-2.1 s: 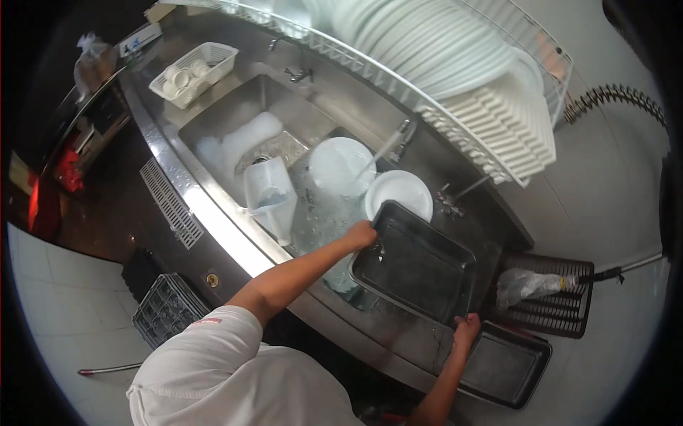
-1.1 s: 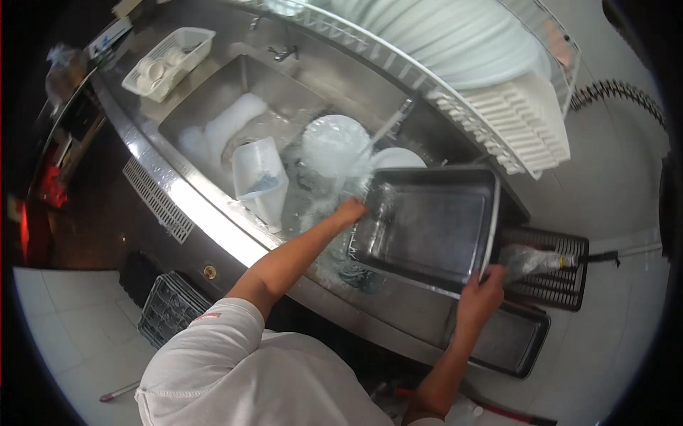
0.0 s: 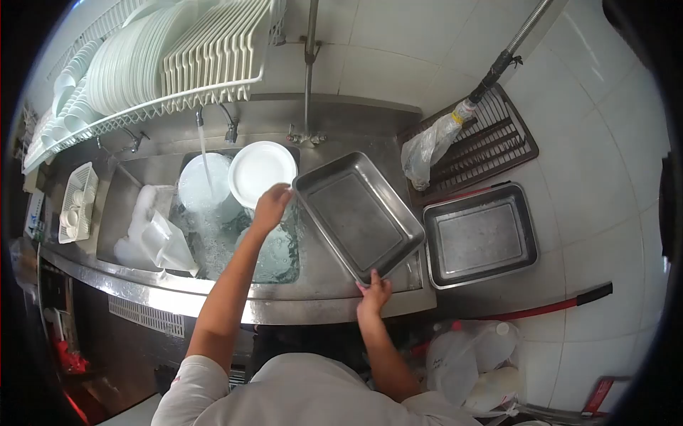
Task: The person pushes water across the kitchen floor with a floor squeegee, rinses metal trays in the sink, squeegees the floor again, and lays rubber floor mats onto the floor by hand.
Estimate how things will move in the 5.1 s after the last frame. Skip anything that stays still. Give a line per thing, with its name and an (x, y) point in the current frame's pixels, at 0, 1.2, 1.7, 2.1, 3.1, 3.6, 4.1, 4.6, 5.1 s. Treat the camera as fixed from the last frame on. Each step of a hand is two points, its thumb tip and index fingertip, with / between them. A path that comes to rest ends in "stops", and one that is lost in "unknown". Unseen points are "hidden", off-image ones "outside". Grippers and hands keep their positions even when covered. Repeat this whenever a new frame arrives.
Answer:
deep rectangular metal tray: (357, 218) (370, 186) stops
long-handled floor squeegee brush: outside outside outside outside outside outside outside hidden (113, 400)
left hand: (290, 193)/(288, 188) (240, 289)/(233, 275) (203, 378)/(193, 371) (210, 379)/(202, 377) (191, 409)/(193, 411) outside outside outside (163, 389)/(162, 386)
right hand: (376, 271)/(378, 278) (282, 135)/(288, 128) (274, 151)/(283, 142) (227, 193)/(226, 187) (110, 306)/(110, 306) (53, 278)/(53, 281) unknown

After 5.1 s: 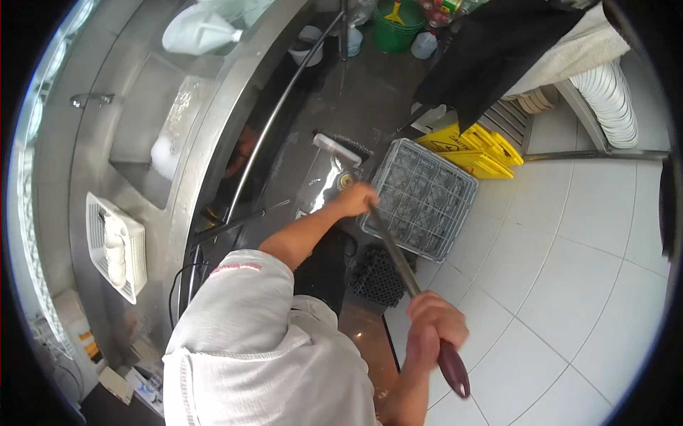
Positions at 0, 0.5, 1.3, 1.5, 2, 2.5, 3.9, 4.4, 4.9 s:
long-handled floor squeegee brush: (379, 222) (348, 295) (279, 324) (322, 306) (371, 214) (431, 109) (294, 360) (294, 357) (246, 402)
left hand: (376, 204)/(371, 204) (336, 257)/(331, 254) (290, 338)/(281, 337) (325, 320)/(314, 318) (374, 217)/(365, 225) (442, 117)/(432, 121) (309, 391)/(305, 389) (297, 375)/(295, 372) (247, 406)/(247, 404)
right hand: (431, 330)/(430, 340) outside outside outside (332, 281)/(338, 293) (436, 143)/(435, 153) outside outside outside

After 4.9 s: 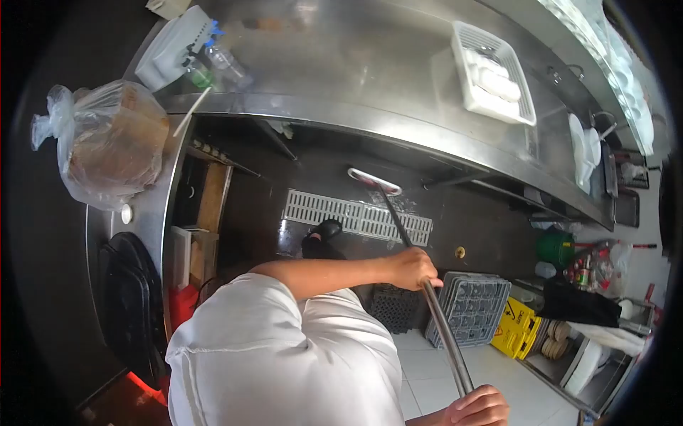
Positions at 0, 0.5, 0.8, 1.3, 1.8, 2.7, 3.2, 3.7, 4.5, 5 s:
long-handled floor squeegee brush: (422, 275) (335, 156) (369, 188) (362, 170) (376, 267) (336, 284) (327, 252) (331, 199) (352, 260) (351, 298)
left hand: (438, 282)/(419, 277) (336, 146)/(327, 148) (372, 193)/(358, 194) (365, 161)/(355, 163) (379, 261)/(373, 260) (338, 270)/(339, 270) (335, 243)/(325, 238) (333, 207)/(333, 207) (350, 261)/(351, 261) (351, 287)/(351, 281)
right hand: outside (354, 172)/(353, 182) (401, 226)/(406, 244) (374, 205)/(376, 215) (398, 344)/(393, 353) (367, 357)/(351, 359) (320, 375)/(314, 370) (343, 278)/(328, 275) (336, 358)/(320, 351) (306, 405)/(292, 394)

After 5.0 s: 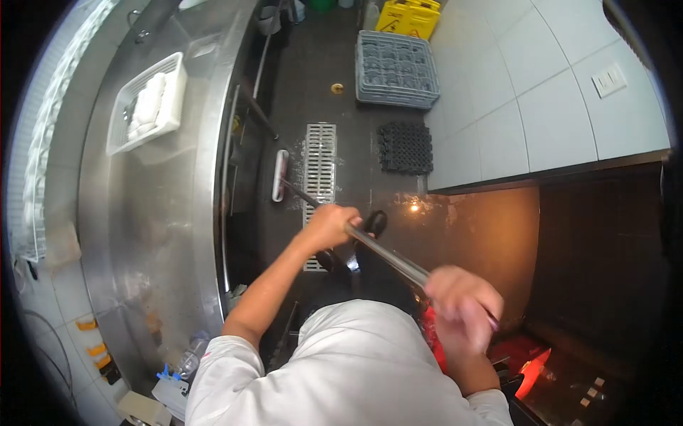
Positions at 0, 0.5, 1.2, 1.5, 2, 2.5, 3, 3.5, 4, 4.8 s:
long-handled floor squeegee brush: (352, 231) (440, 182) (450, 222) (398, 212) (424, 216) (542, 297) (619, 317) (594, 219) (586, 262) (591, 206)
left hand: (358, 219)/(352, 220) (422, 191)/(414, 190) (450, 239)/(438, 235) (402, 226)/(389, 225) (427, 226)/(414, 227) (497, 289)/(498, 280) (448, 209)/(443, 206) (571, 215)/(570, 215) (559, 273)/(559, 274) (572, 208)/(571, 206)
right hand: (461, 293)/(449, 306) (562, 207)/(553, 225) (496, 243)/(489, 270) (463, 245)/(461, 275) (502, 271)/(492, 299) (591, 378)/(577, 384) (623, 352)/(615, 355) (623, 243)/(619, 249) (619, 274)/(617, 279) (612, 229)/(610, 231)

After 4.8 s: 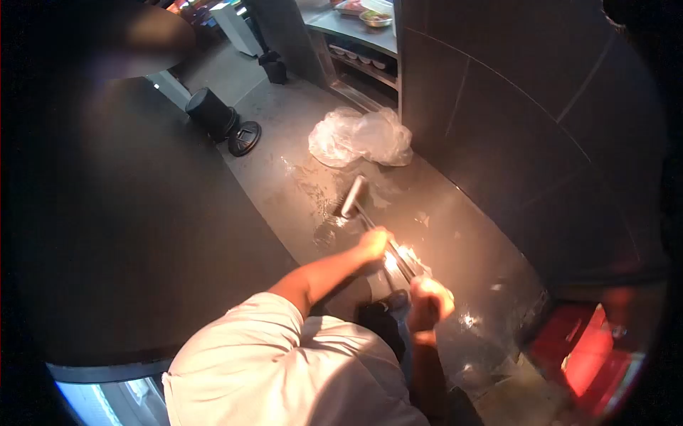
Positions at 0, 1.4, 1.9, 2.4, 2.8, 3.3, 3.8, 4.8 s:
long-handled floor squeegee brush: (386, 245) (486, 153) (428, 139) (464, 170) (443, 156) (421, 218) (359, 219) (510, 278)
left hand: (391, 249)/(391, 246) (474, 192)/(479, 188) (418, 161)/(420, 160) (452, 203)/(456, 199) (435, 178)/(433, 176) (412, 244)/(414, 241) (347, 264)/(347, 266) (458, 296)/(457, 304)
right hand: (425, 285)/(421, 294) (531, 132)/(531, 150) (469, 144)/(463, 153) (510, 190)/(501, 197) (469, 171)/(458, 179) (389, 232)/(369, 226) (311, 97)/(288, 119) (563, 224)/(552, 221)

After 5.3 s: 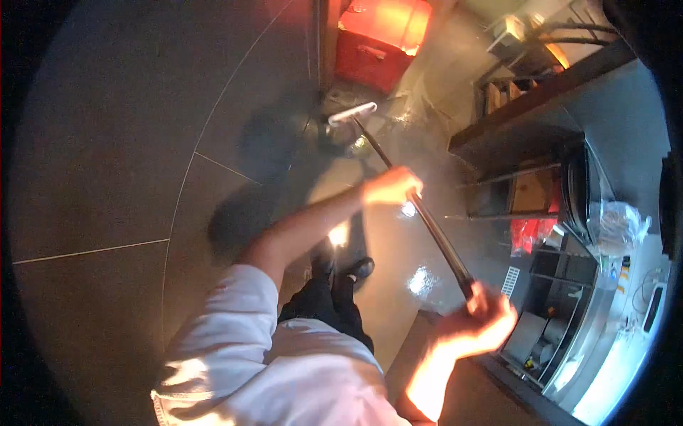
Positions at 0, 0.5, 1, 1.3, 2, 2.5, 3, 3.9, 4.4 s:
long-handled floor squeegee brush: (412, 196) (349, 193) (430, 274) (401, 292) (451, 314) (459, 354) (427, 324) (438, 409) (376, 393)
left hand: (414, 197)/(412, 194) (354, 198)/(355, 195) (441, 286)/(444, 283) (408, 295)/(413, 289) (447, 302)/(443, 300) (442, 337)/(447, 332) (412, 307)/(401, 306) (439, 394)/(435, 391) (376, 365)/(369, 365)
right hand: (501, 300)/(492, 297) (403, 249)/(395, 261) (494, 345)/(485, 362) (514, 423)/(504, 424) (476, 369)/(481, 378) outside (472, 383)/(476, 387) outside outside

